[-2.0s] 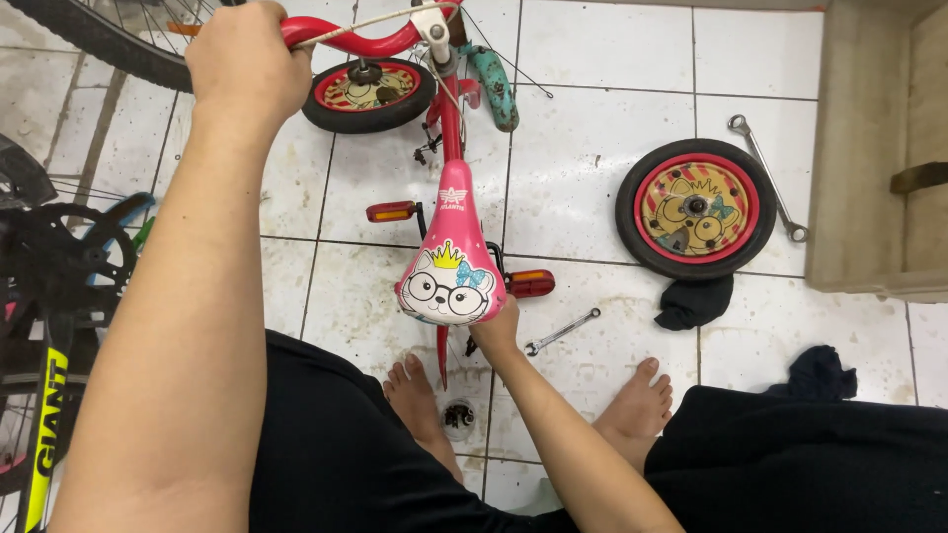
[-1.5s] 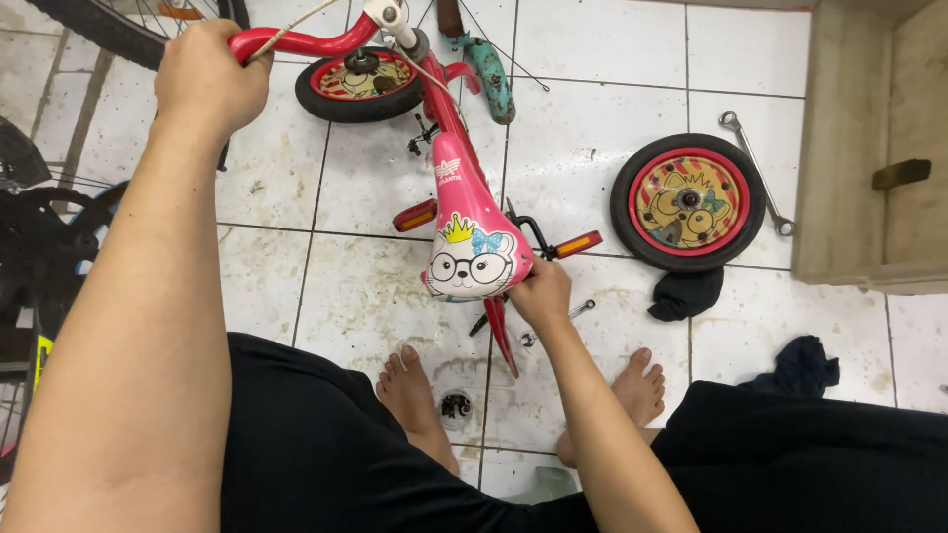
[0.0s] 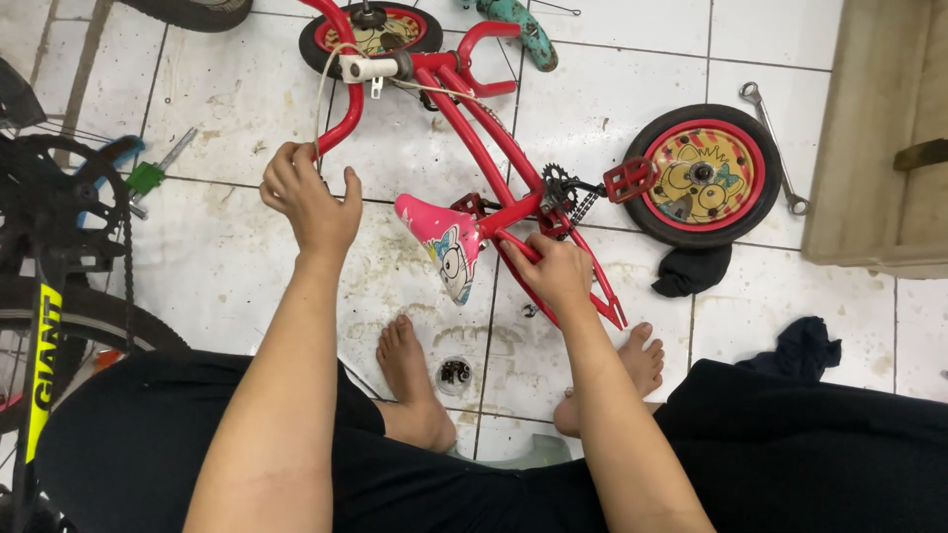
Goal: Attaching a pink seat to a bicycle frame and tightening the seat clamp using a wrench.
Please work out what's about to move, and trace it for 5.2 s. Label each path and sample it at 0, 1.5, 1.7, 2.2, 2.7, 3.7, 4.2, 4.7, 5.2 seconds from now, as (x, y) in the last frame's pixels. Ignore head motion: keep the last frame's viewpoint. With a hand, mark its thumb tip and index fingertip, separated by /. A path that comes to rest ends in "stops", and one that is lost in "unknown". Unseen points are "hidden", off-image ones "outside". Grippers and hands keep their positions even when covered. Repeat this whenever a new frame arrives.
red child's bicycle frame with pink seat: (481, 175) (497, 171) (494, 170) (496, 168) (496, 168) (502, 171) (508, 174) stops
silver combination wrench: hidden (523, 230) (520, 233) (519, 228) (518, 225) (528, 246) (528, 243) (525, 246) (533, 251)
left hand: (344, 177)/(314, 151) (466, 196)/(449, 199) (465, 200)/(448, 202) (465, 198)/(446, 198) (467, 198)/(449, 197) stops
right hand: (503, 247)/(529, 261) (515, 232)/(512, 224) (507, 234)/(505, 228) (499, 229)/(500, 218) (501, 231)/(502, 220) (534, 244)/(534, 245) (530, 240)/(535, 241) (529, 248)/(527, 245) (531, 257)/(530, 248)

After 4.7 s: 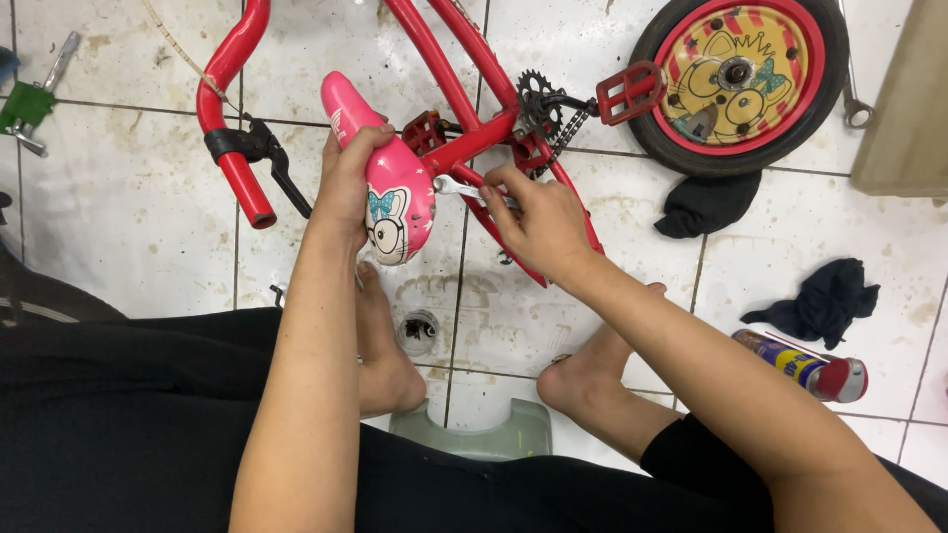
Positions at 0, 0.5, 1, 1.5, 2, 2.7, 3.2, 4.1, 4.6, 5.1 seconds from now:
silver combination wrench: (483, 194) (493, 201) (480, 206) (479, 210) (478, 210) (486, 201) (468, 185) (458, 173) (446, 172) (507, 111)
left hand: (395, 132)/(380, 129) (393, 132)/(382, 128) (380, 120)/(390, 144) stops
right hand: (488, 196)/(487, 192) (490, 210)/(490, 197) (480, 213)/(478, 206) (481, 222)/(479, 209) (479, 220)/(478, 214) (497, 209)/(503, 218) (443, 192)/(436, 172) (440, 193)/(441, 175) (442, 194)/(449, 192) (496, 112)/(474, 112)

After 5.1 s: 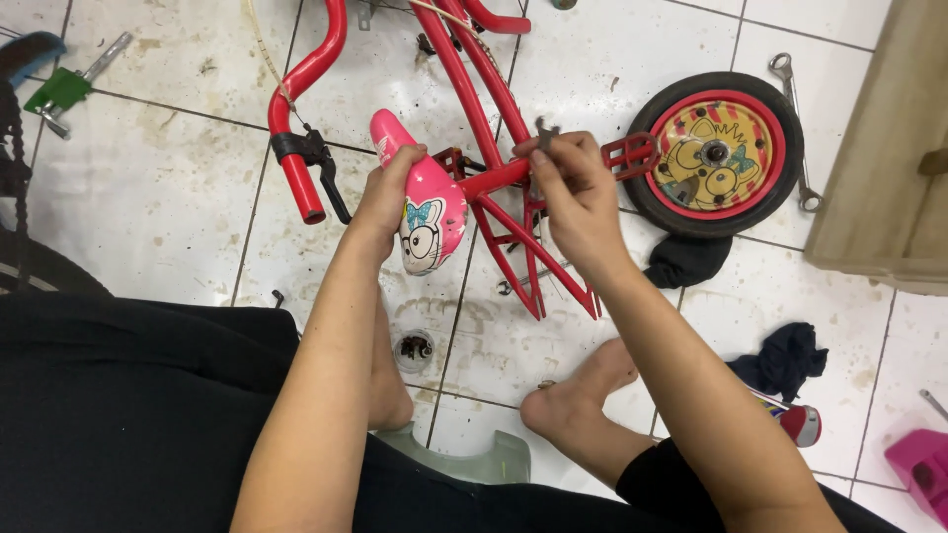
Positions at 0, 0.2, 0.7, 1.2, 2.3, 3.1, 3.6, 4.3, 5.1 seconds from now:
silver combination wrench: (545, 154) (576, 148) (534, 202) (550, 174) (505, 226) (506, 207) (502, 213) (509, 211) (506, 206)
right hand: (536, 153)/(518, 151) (589, 131)/(554, 140) (578, 174)/(521, 186) (522, 195)/(518, 161) (492, 226)/(504, 230) (492, 210)/(501, 207) (493, 213)/(507, 221) (502, 212)/(497, 203) (499, 214)/(501, 203)

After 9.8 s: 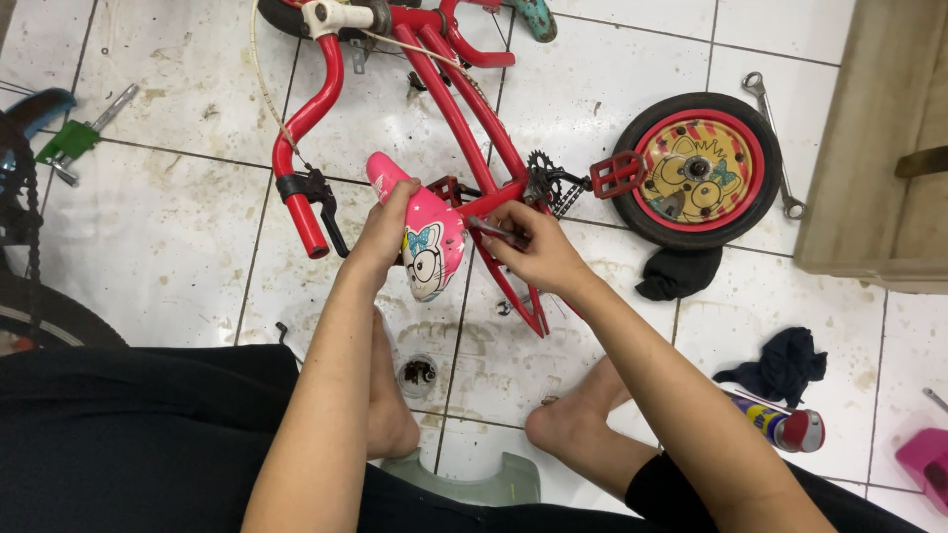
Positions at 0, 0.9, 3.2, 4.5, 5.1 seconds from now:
silver combination wrench: (498, 232) (491, 234) (651, 313) stops
right hand: (485, 244)/(489, 233) (466, 242)/(466, 222) (905, 342)/(912, 376) (503, 234)/(495, 209) (482, 238)/(465, 232)

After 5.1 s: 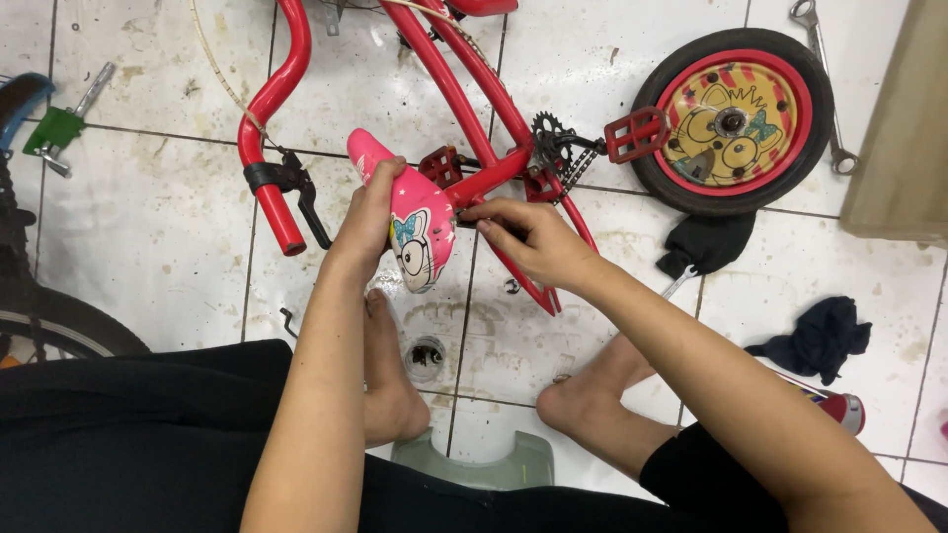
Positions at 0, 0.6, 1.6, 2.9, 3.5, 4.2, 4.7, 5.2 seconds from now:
red child's bicycle frame with pink seat: (467, 124) (466, 123) (460, 121) (460, 121) (462, 120) (443, 103) stops
dark double-ended ring wrench: (504, 225) (499, 224) (534, 176) (520, 245) (527, 262) (508, 233) (509, 226) (520, 194)
left hand: (409, 160)/(414, 189) (409, 162)/(415, 189) (408, 161)/(413, 190) (409, 159)/(413, 188) (407, 161)/(412, 188) (380, 132)/(392, 162) stops
right hand: (478, 220)/(459, 214) (484, 218)/(464, 211) (603, 241)/(533, 225) (503, 225)/(510, 265) (492, 222)/(498, 268) (465, 212)/(467, 245) (467, 206)/(459, 224) (573, 188)/(522, 217)

